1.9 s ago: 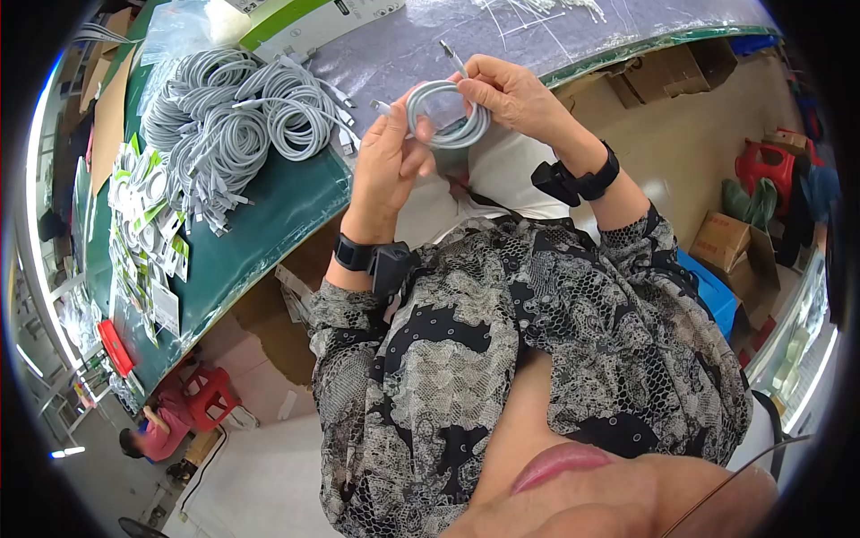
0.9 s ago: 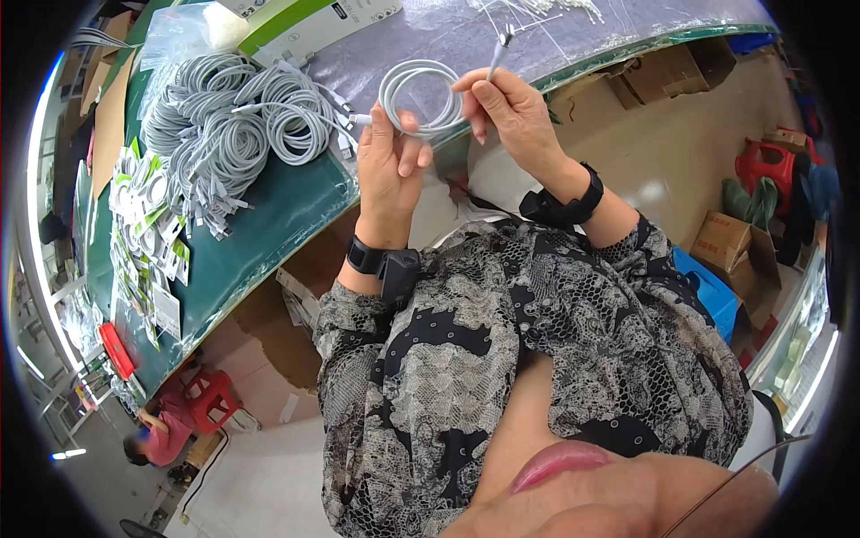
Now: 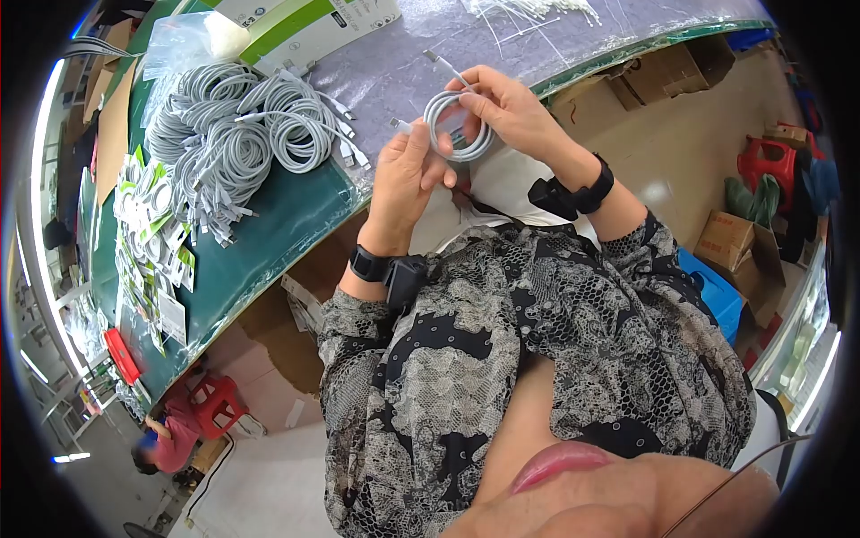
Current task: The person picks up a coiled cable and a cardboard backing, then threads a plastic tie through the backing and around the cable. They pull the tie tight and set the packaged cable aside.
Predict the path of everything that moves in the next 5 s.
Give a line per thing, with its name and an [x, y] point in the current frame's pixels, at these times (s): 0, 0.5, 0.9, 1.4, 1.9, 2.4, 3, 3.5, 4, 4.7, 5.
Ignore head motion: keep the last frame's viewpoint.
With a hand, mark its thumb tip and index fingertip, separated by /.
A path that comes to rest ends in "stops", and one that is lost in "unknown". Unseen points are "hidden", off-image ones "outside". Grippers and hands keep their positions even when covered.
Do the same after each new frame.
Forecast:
coiled grey USB cable: [458, 125] [478, 255] [484, 262] [463, 150] [433, 92] [420, 61] [418, 51] [421, 56] [439, 79] [433, 72] [440, 34]
left hand: [412, 122]/[447, 120] [455, 253]/[465, 277] [453, 246]/[464, 275] [413, 137]/[439, 154] [380, 81]/[409, 92] [362, 56]/[388, 63] [413, 63]/[422, 72] [419, 73]/[426, 85] [425, 101]/[432, 104] [420, 91]/[425, 95] [343, 32]/[311, 13]
right hand: [463, 96]/[453, 90] [493, 240]/[463, 236] [495, 231]/[472, 239] [486, 133]/[456, 133] [456, 74]/[430, 59] [447, 59]/[426, 56] [447, 55]/[434, 52] [441, 50]/[430, 28] [451, 56]/[446, 59] [448, 70]/[448, 81] [460, 41]/[455, 49]

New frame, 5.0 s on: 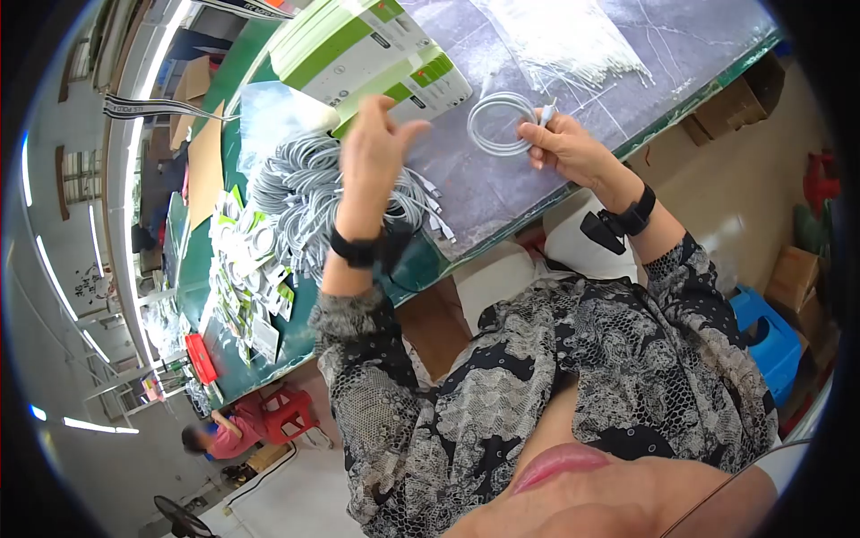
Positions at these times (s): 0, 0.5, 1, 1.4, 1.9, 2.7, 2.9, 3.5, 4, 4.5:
coiled grey USB cable: [503, 124] [499, 137] [470, 131] [472, 127] [480, 149] [501, 163] [499, 159] [441, 159] [458, 140] [472, 138]
green and white cardboard backing: [367, 55] [349, 52] [378, 93] [494, 147] [498, 167] [521, 191] [520, 189] [500, 172] [508, 157] [518, 155]
thin white plastic tie: hidden hidden hidden hidden hidden hidden hidden [570, 108] [522, 162] [519, 164]
left hand: [420, 126]/[389, 107] [323, 82]/[296, 94] [341, 115]/[347, 109] [480, 160]/[483, 140] [479, 165]/[474, 153] [507, 181]/[508, 160] [505, 179]/[501, 159] [449, 176]/[436, 155] [452, 160]/[463, 146] [459, 162]/[475, 153]
right hand: [520, 130]/[517, 136] [521, 140]/[517, 142] [501, 126]/[478, 126] [503, 134]/[484, 145] [553, 155]/[544, 124] [537, 186]/[528, 177] [534, 184]/[525, 173] [580, 107]/[579, 100] [540, 166]/[545, 162] [532, 167]/[536, 161]

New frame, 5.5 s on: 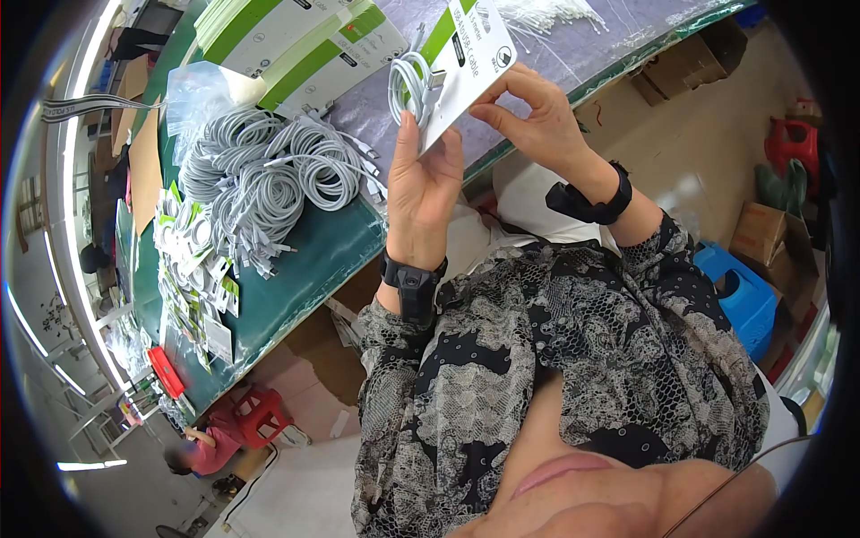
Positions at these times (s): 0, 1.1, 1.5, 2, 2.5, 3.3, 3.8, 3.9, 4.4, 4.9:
coiled grey USB cable: [411, 91] hidden hidden hidden [422, 96] [421, 100] [428, 100] [431, 99] [449, 117] [441, 118]
green and white cardboard backing: [460, 70] [357, 73] [356, 73] [368, 70] [486, 73] [452, 104] [451, 102] [454, 103] [460, 113] [456, 114]
thin white plastic tie: [466, 110] [459, 101] [465, 103] [448, 102] [479, 151] [476, 156] [452, 158] [457, 160] [480, 169] [476, 180]
left hand: [399, 118]/[415, 108] [387, 125]/[395, 105] [388, 124]/[395, 104] [391, 126]/[397, 109] [421, 125]/[443, 102] [418, 128]/[421, 109] [427, 121]/[427, 106] [429, 124]/[428, 108] [450, 142]/[457, 124] [444, 146]/[451, 135]
right hand: [476, 112]/[482, 105] [485, 126]/[497, 116] [489, 129]/[498, 117] [469, 132]/[474, 126] [495, 117]/[484, 89] [520, 89]/[505, 82] [517, 96]/[506, 88] [517, 93]/[525, 66] [498, 141]/[485, 127] [496, 156]/[476, 160]

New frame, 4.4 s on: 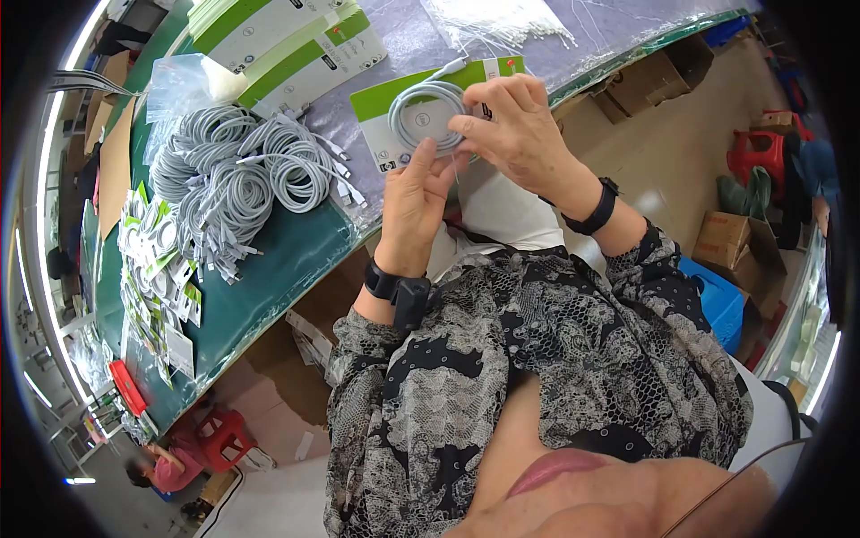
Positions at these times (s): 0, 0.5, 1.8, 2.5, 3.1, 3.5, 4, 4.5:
coiled grey USB cable: [429, 117] [420, 118] hidden hidden hidden hidden [447, 111] [432, 106]
green and white cardboard backing: [438, 114] [434, 115] [463, 126] [500, 160] [502, 155] [501, 146] [443, 98] [434, 98]
thin white plastic tie: [456, 169] [451, 181] [407, 75] hidden hidden hidden [472, 132] [474, 145]
left hand: [428, 141]/[435, 125] [421, 146]/[428, 136] [455, 152]/[431, 130] [476, 182]/[464, 162] [486, 184]/[473, 159] [485, 180]/[471, 149] [444, 143]/[428, 120] [434, 140]/[422, 119]
right hand: [475, 141]/[464, 126] [472, 157]/[453, 159] [456, 135]/[444, 109] [452, 235]/[417, 197] [450, 212]/[423, 172] [479, 181]/[448, 159] [482, 137]/[491, 123] [484, 135]/[488, 126]

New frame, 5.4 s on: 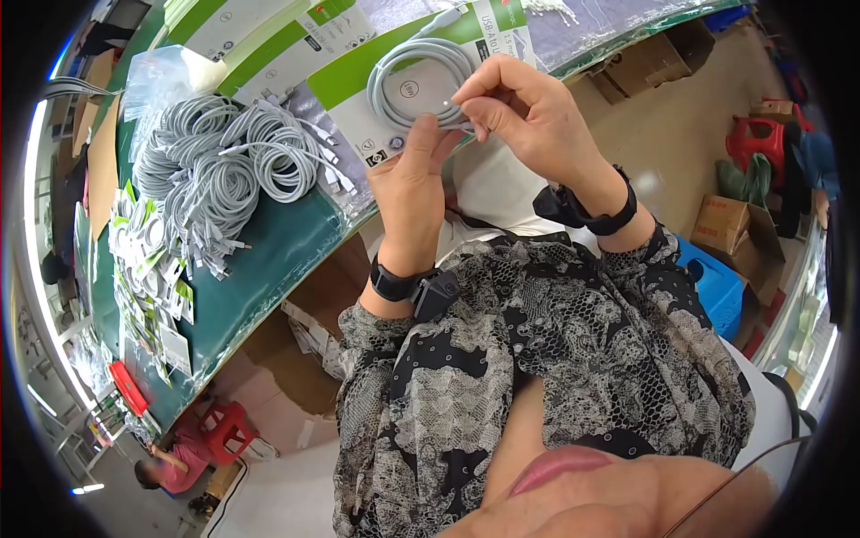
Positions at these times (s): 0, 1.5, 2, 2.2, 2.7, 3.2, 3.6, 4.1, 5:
coiled grey USB cable: [421, 85] hidden [426, 91] [431, 95] [420, 99] [410, 103] [406, 118] [404, 120] [435, 136]
green and white cardboard backing: [423, 75] hidden [414, 86] [417, 91] [477, 125] [404, 95] [420, 109] [425, 109] [442, 115]
thin white plastic tie: [461, 118] [450, 112] [447, 111] [449, 115] [448, 127] [447, 137] [448, 161] [437, 155] hidden
right hand: [469, 105]/[465, 101] [472, 106]/[469, 101] [469, 107]/[469, 100] [470, 109]/[470, 102] [488, 132]/[486, 118] [470, 120]/[476, 106] [452, 154]/[436, 128] [445, 155]/[433, 133] [493, 74]/[471, 93]

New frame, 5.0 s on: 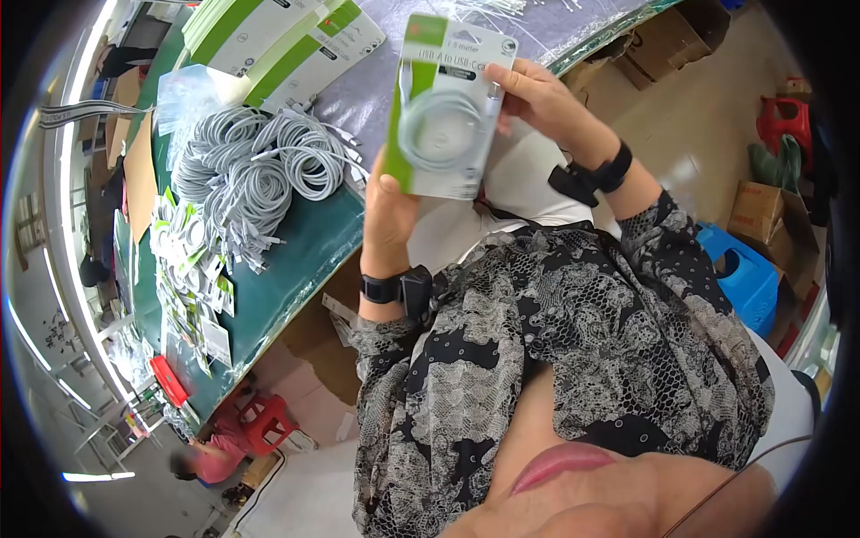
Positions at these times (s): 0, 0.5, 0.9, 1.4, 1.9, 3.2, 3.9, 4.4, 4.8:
coiled grey USB cable: [442, 130] [441, 153] [443, 167] [439, 105] [451, 112] [447, 116] [447, 125] [456, 134] [462, 141]
green and white cardboard backing: [446, 110] [436, 136] [444, 141] [417, 97] [434, 121] [420, 127] [420, 139] [431, 141] [439, 144]
left hand: [389, 167]/[408, 127] [423, 156]/[430, 131] [439, 155]/[446, 138] [415, 142]/[428, 111] [433, 143]/[438, 124] [427, 145]/[436, 135] [417, 152]/[424, 133] [420, 157]/[425, 138] [426, 158]/[428, 138]
right hand: [489, 67]/[474, 87] [463, 126]/[461, 135] [466, 151]/[475, 164] [457, 150]/[453, 124] [473, 143]/[457, 125] [459, 152]/[450, 135] [471, 153]/[457, 114] [500, 155]/[491, 134] [501, 165]/[494, 143]

